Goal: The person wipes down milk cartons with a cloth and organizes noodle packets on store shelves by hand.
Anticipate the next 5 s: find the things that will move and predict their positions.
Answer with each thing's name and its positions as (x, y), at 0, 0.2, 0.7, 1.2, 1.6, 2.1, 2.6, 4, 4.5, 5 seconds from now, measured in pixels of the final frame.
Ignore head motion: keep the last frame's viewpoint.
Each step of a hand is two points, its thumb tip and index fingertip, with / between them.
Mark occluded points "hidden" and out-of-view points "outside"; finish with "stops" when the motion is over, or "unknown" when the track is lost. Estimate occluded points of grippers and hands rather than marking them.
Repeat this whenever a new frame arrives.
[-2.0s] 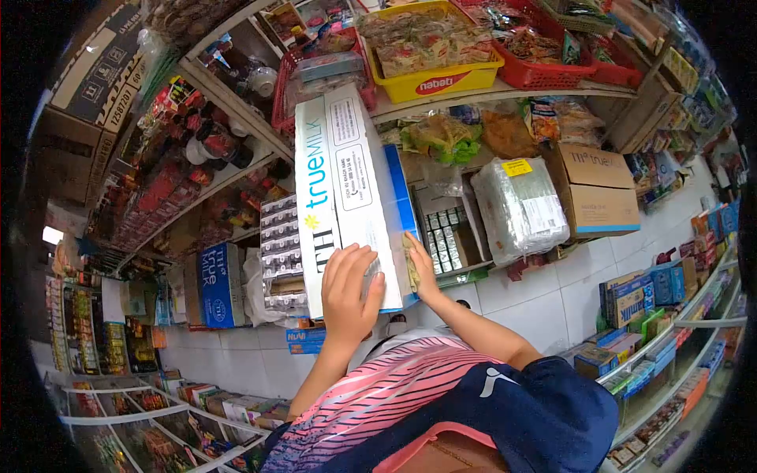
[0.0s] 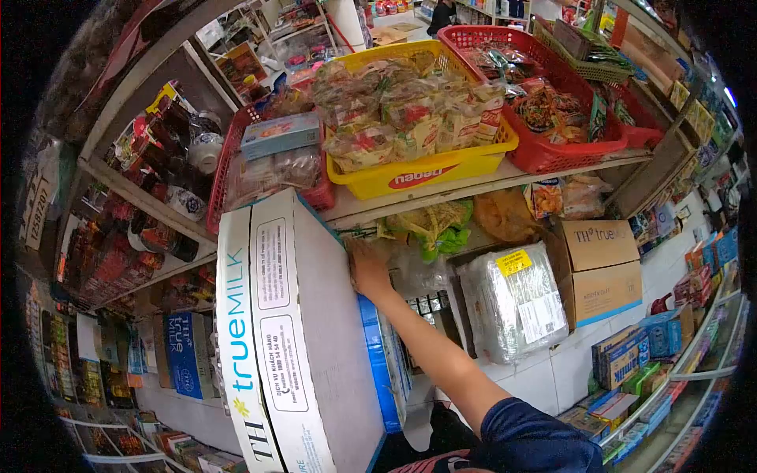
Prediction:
olive green cleaning cloth: (354, 245) (360, 293) (357, 266) (386, 402) (371, 327) (390, 338) (351, 434) outside (219, 463) (251, 401)
left hand: outside outside outside outside outside outside outside outside (234, 472)/(195, 447) (251, 408)/(245, 392)
right hand: (355, 265)/(355, 246) (362, 304)/(361, 283) (361, 282)/(357, 261) (398, 408)/(385, 394) (379, 334)/(373, 319) (391, 340)/(389, 329) (372, 431)/(365, 411) outside outside outside/(268, 468)

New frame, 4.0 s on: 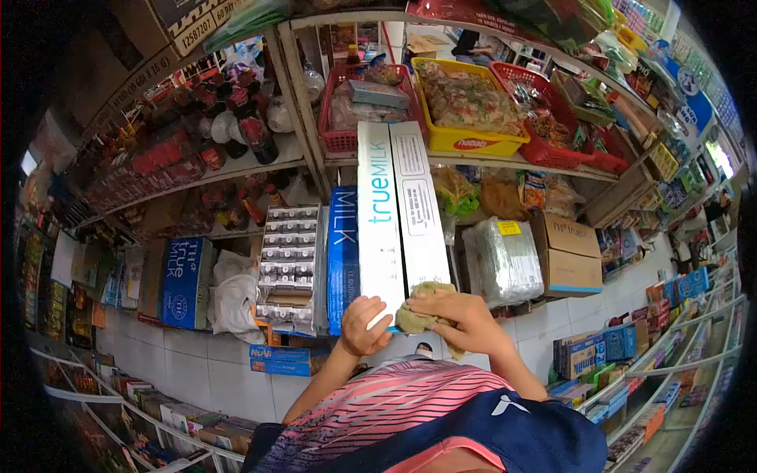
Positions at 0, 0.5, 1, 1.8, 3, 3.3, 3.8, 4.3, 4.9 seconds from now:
olive green cleaning cloth: (423, 310) (365, 266) (387, 228) (356, 237) (355, 325) (364, 333) (372, 338) (420, 334) (447, 342)
left hand: (394, 332)/(392, 315) (368, 283)/(351, 245) (383, 235)/(386, 219) (361, 234)/(364, 227) (353, 322)/(358, 310) (357, 329)/(364, 320) (362, 329)/(366, 316) (411, 345)/(408, 333) (443, 352)/(446, 338)
right hand: (429, 321)/(416, 304) (403, 302)/(394, 275) (405, 289)/(409, 268) (402, 281)/(405, 266) (397, 292)/(415, 270) (398, 291)/(412, 267) (395, 301)/(412, 267) (419, 297)/(414, 285) (451, 361)/(457, 334)

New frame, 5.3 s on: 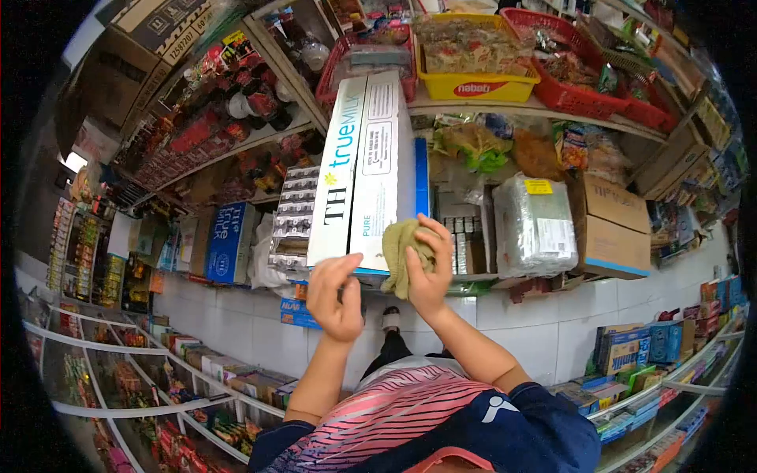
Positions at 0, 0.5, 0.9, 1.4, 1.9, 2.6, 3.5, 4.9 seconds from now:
olive green cleaning cloth: (402, 251) (406, 199) (416, 165) (419, 175) (362, 209) (386, 260) (233, 466) (229, 459)
left hand: (348, 279)/(356, 260) (368, 253)/(368, 240) (369, 253)/(370, 244) (369, 255)/(371, 247) (362, 253)/(358, 244) (353, 320)/(351, 307) (233, 463)/(228, 471) (229, 457)/(229, 466)
right hand: (415, 252)/(418, 234) (402, 200)/(402, 178) (415, 164)/(417, 156) (419, 172)/(420, 171) (375, 221)/(365, 216) (387, 254)/(391, 253) (227, 431)/(223, 431) (164, 400)/(159, 399)

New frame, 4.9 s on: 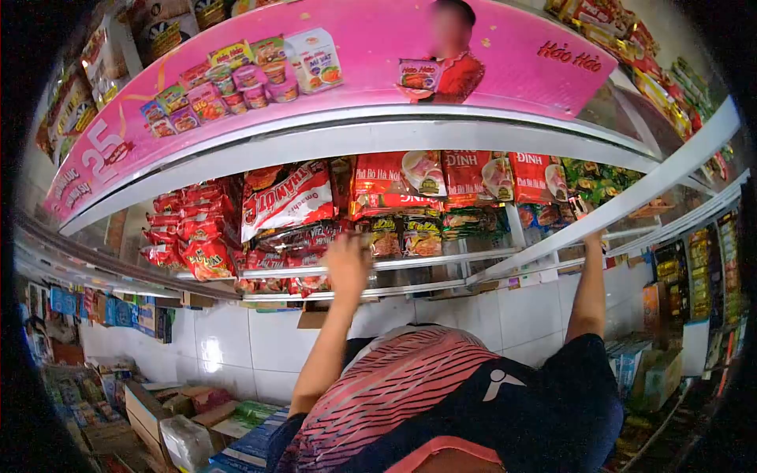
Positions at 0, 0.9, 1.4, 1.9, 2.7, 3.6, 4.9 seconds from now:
olive green cleaning cloth: (361, 251) (455, 232) (464, 228) (486, 242) (315, 250) (290, 249) (368, 194)
left hand: (364, 253)/(357, 238) (459, 247)/(452, 228) (378, 267)/(380, 252) (371, 269)/(375, 249) (326, 262)/(316, 256) (304, 259)/(295, 255) (56, 220)/(53, 209)
right hand: (578, 221)/(588, 214) (542, 277)/(545, 269) (458, 236)/(469, 224) (473, 237)/(483, 232) (586, 241)/(612, 229) (568, 276)/(569, 275) (376, 205)/(380, 185)

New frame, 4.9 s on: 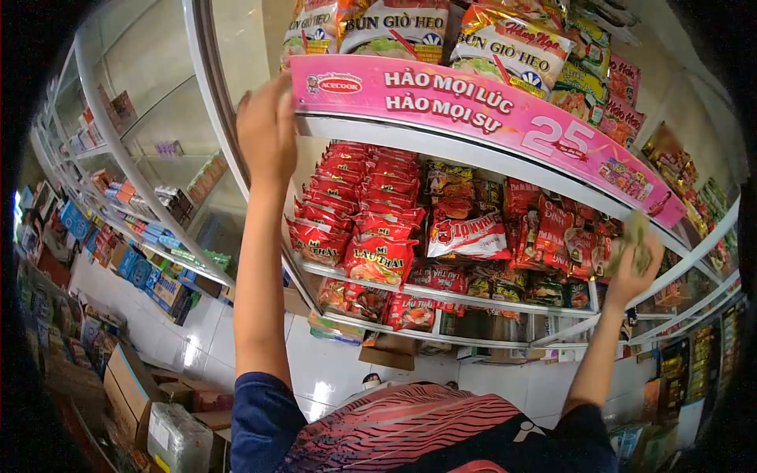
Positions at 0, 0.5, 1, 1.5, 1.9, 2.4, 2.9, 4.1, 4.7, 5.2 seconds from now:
olive green cleaning cloth: (633, 240) (335, 81) (555, 120) (509, 118) (654, 202) (306, 89) (608, 144) (342, 82) (671, 226) (530, 121)
left hand: (293, 95)/(288, 79) (292, 99)/(289, 100) stops
right hand: (631, 245)/(645, 237) (345, 100)/(327, 80) (529, 127)/(546, 103) (500, 124)/(510, 107) (659, 194)/(670, 201) (319, 94)/(320, 78) (595, 143)/(614, 135) (342, 95)/(349, 79) (678, 217)/(681, 225) (516, 125)/(540, 117)

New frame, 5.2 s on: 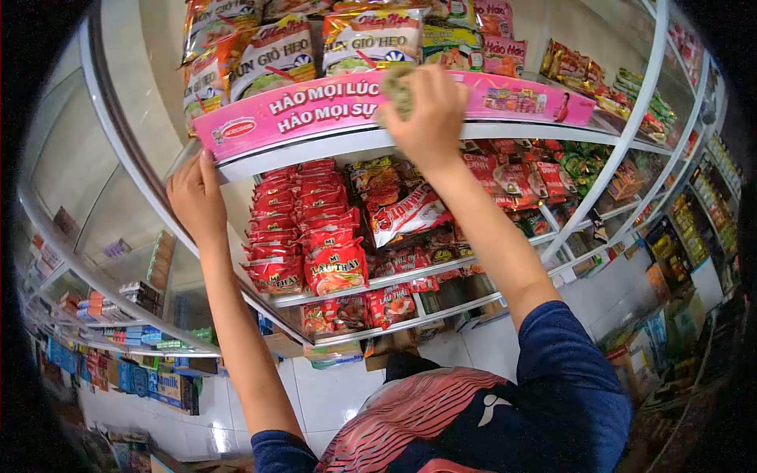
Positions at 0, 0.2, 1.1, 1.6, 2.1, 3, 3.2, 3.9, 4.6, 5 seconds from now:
olive green cleaning cloth: (399, 92) (255, 120) (582, 118) (226, 117) (421, 85) (492, 92) (515, 90) (280, 119) (541, 274) (626, 319)
left hand: (206, 154)/(206, 155) (207, 155)/(205, 155) (208, 152)/(208, 156) (206, 156)/(206, 158) (206, 156)/(206, 158) (505, 124)/(518, 90) (522, 119)/(536, 89) (283, 105)/(269, 104) (544, 260)/(542, 260) (637, 298)/(634, 295)
right hand: (389, 100)/(406, 85) (259, 132)/(262, 110) (578, 106)/(590, 111) (225, 145)/(229, 123) (415, 93)/(418, 80) (513, 103)/(501, 87) (581, 104)/(581, 95) (582, 102)/(584, 91) (539, 285)/(543, 265) (619, 335)/(625, 327)

